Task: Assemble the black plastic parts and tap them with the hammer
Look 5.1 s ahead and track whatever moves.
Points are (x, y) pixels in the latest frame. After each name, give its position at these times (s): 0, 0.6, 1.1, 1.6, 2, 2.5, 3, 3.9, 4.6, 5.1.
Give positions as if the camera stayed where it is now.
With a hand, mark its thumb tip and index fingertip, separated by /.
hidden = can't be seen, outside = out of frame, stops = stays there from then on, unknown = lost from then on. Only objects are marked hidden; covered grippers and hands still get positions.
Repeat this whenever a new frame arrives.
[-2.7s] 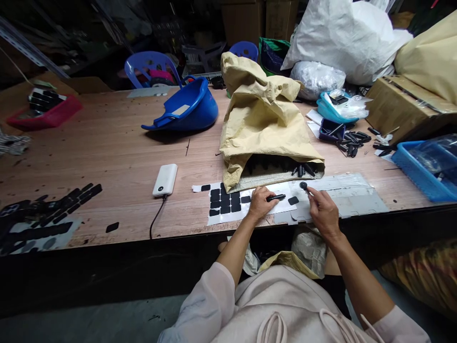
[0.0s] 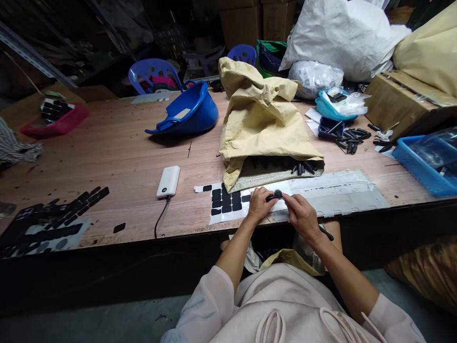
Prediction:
small hammer with black handle: (290, 204) (303, 195) (327, 195) (327, 194) (327, 196) (326, 196) (327, 195) (295, 197) (301, 194) (323, 195)
black plastic part: hidden hidden hidden hidden (299, 169) (286, 188) (281, 192) stops
left hand: (275, 199)/(276, 196) (275, 199)/(277, 195) (275, 201)/(277, 197) (287, 210)/(286, 206) (301, 173)/(297, 175) (283, 192)/(282, 190) (277, 196)/(278, 193) stops
right hand: (289, 202)/(280, 194) (302, 196)/(296, 188) (323, 193)/(319, 187) (322, 193)/(320, 187) (321, 193)/(319, 188) (321, 193)/(319, 188) (321, 193)/(320, 188) (292, 197)/(286, 188) (299, 195)/(293, 187) (318, 192)/(315, 186)

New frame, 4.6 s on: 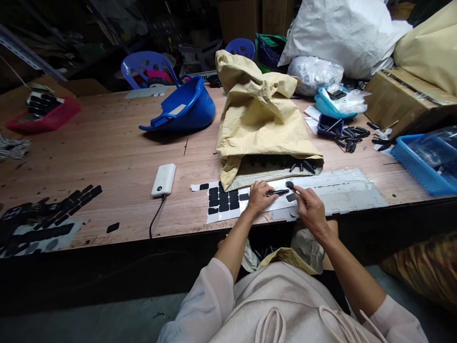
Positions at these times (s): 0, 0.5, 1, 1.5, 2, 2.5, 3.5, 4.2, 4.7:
small hammer with black handle: (298, 193) (321, 193) (319, 193) (319, 195) (319, 194) (317, 194) (296, 198) (334, 192) (333, 193)
black plastic part: (278, 192) (279, 193) (276, 222) hidden hidden hidden hidden hidden hidden
black plastic part: hidden hidden hidden hidden (282, 182) (275, 194) (276, 194) (280, 218) hidden
left hand: (276, 195)/(275, 193) (277, 197)/(276, 194) (281, 225)/(280, 217) (307, 165)/(308, 168) (282, 185)/(282, 182) (275, 198)/(274, 194) (276, 198)/(275, 194) (276, 221)/(278, 216) (257, 175)/(259, 174)
right hand: (297, 194)/(291, 186) (316, 190)/(313, 185) (314, 191)/(311, 187) (314, 191)/(312, 187) (314, 191)/(312, 187) (312, 191)/(309, 186) (295, 198)/(289, 189) (329, 188)/(327, 182) (329, 188)/(328, 183)

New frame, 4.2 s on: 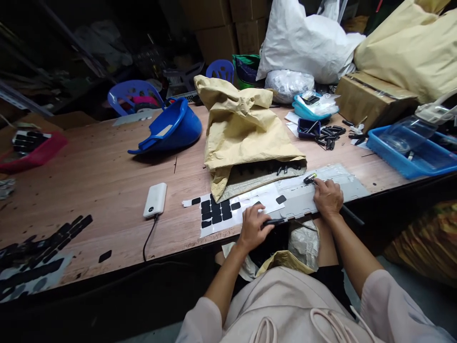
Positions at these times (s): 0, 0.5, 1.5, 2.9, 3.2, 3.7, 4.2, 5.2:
small hammer with black handle: (321, 189) (321, 189) (322, 189) (283, 201) (307, 191) stops
black plastic part: hidden (245, 182) (264, 199) (265, 200) (266, 200) (270, 220) hidden hidden
left hand: (270, 224)/(271, 219) (247, 182)/(248, 181) (263, 203)/(265, 199) (265, 203)/(266, 199) (266, 204)/(267, 199) (269, 224)/(270, 219) (249, 170)/(249, 174) (265, 204)/(266, 200)
right hand: (316, 185)/(314, 180) (317, 185)/(315, 180) (317, 186)/(315, 181) (282, 200)/(275, 194) (304, 189)/(299, 185) stops

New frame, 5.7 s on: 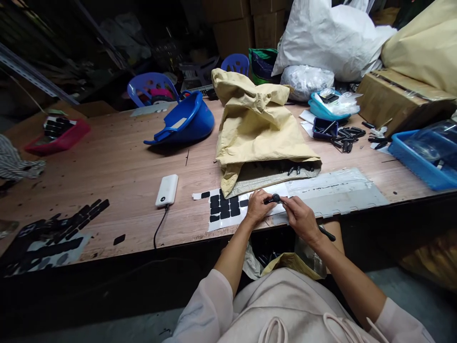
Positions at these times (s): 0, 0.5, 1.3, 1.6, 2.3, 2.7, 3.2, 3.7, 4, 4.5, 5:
small hammer with black handle: (288, 206) (299, 201) (331, 192) (330, 192) (329, 193) (330, 192) (300, 198) (292, 205) (296, 204) (326, 192) (326, 192)
black plastic part: (270, 199) (276, 200) (284, 231) hidden hidden hidden hidden hidden hidden hidden hidden
left hand: (274, 203)/(274, 200) (273, 203)/(274, 200) (279, 235)/(281, 229) (281, 206)/(279, 203) (278, 173)/(275, 175) (272, 202)/(272, 199) (274, 203)/(274, 199) (275, 203)/(274, 200) (274, 203)/(274, 200) (274, 204)/(274, 200) (281, 238)/(281, 230)
right hand: (285, 205)/(278, 198) (297, 200)/(291, 193) (325, 189)/(322, 184) (325, 190)/(322, 185) (324, 190)/(322, 187) (324, 190)/(322, 186) (299, 197)/(294, 192) (289, 203)/(282, 196) (294, 202)/(287, 196) (321, 189)/(317, 185) (320, 190)/(317, 186)

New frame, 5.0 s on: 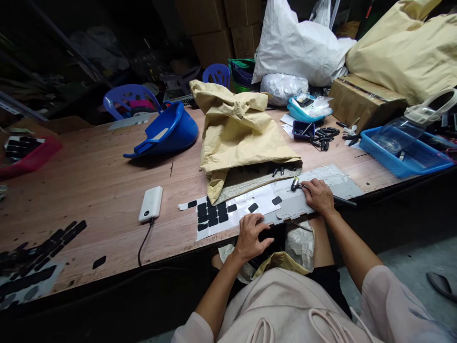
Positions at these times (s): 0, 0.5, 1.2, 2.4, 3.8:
small hammer with black handle: (309, 189) (308, 190) (309, 190) (282, 202) (312, 189)
left hand: (271, 238)/(270, 230) (273, 167)/(271, 171) (259, 205)/(259, 202) (262, 205)/(262, 202) (272, 186)/(271, 184)
right hand: (304, 188)/(301, 184) (303, 188)/(301, 186) (304, 188)/(301, 186) (280, 201)/(273, 195) (307, 187)/(304, 184)

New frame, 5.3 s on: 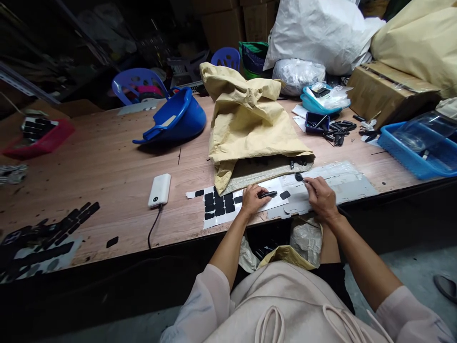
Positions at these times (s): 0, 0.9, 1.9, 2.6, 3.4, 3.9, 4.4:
small hammer with black handle: (310, 186) (293, 194) (323, 184) (323, 184) (296, 192) (292, 195) (318, 182)
black plastic part: hidden hidden hidden (289, 165) (270, 196) stops
left hand: (269, 198)/(268, 194) (269, 199)/(268, 195) (284, 220)/(282, 213) (288, 171)/(287, 170) (271, 201)/(273, 197) stops
right hand: (306, 184)/(301, 180) (290, 193)/(284, 189) (318, 182)/(314, 179) (317, 183)/(315, 180) (296, 191)/(288, 185) (289, 197)/(281, 191) (313, 180)/(308, 178)

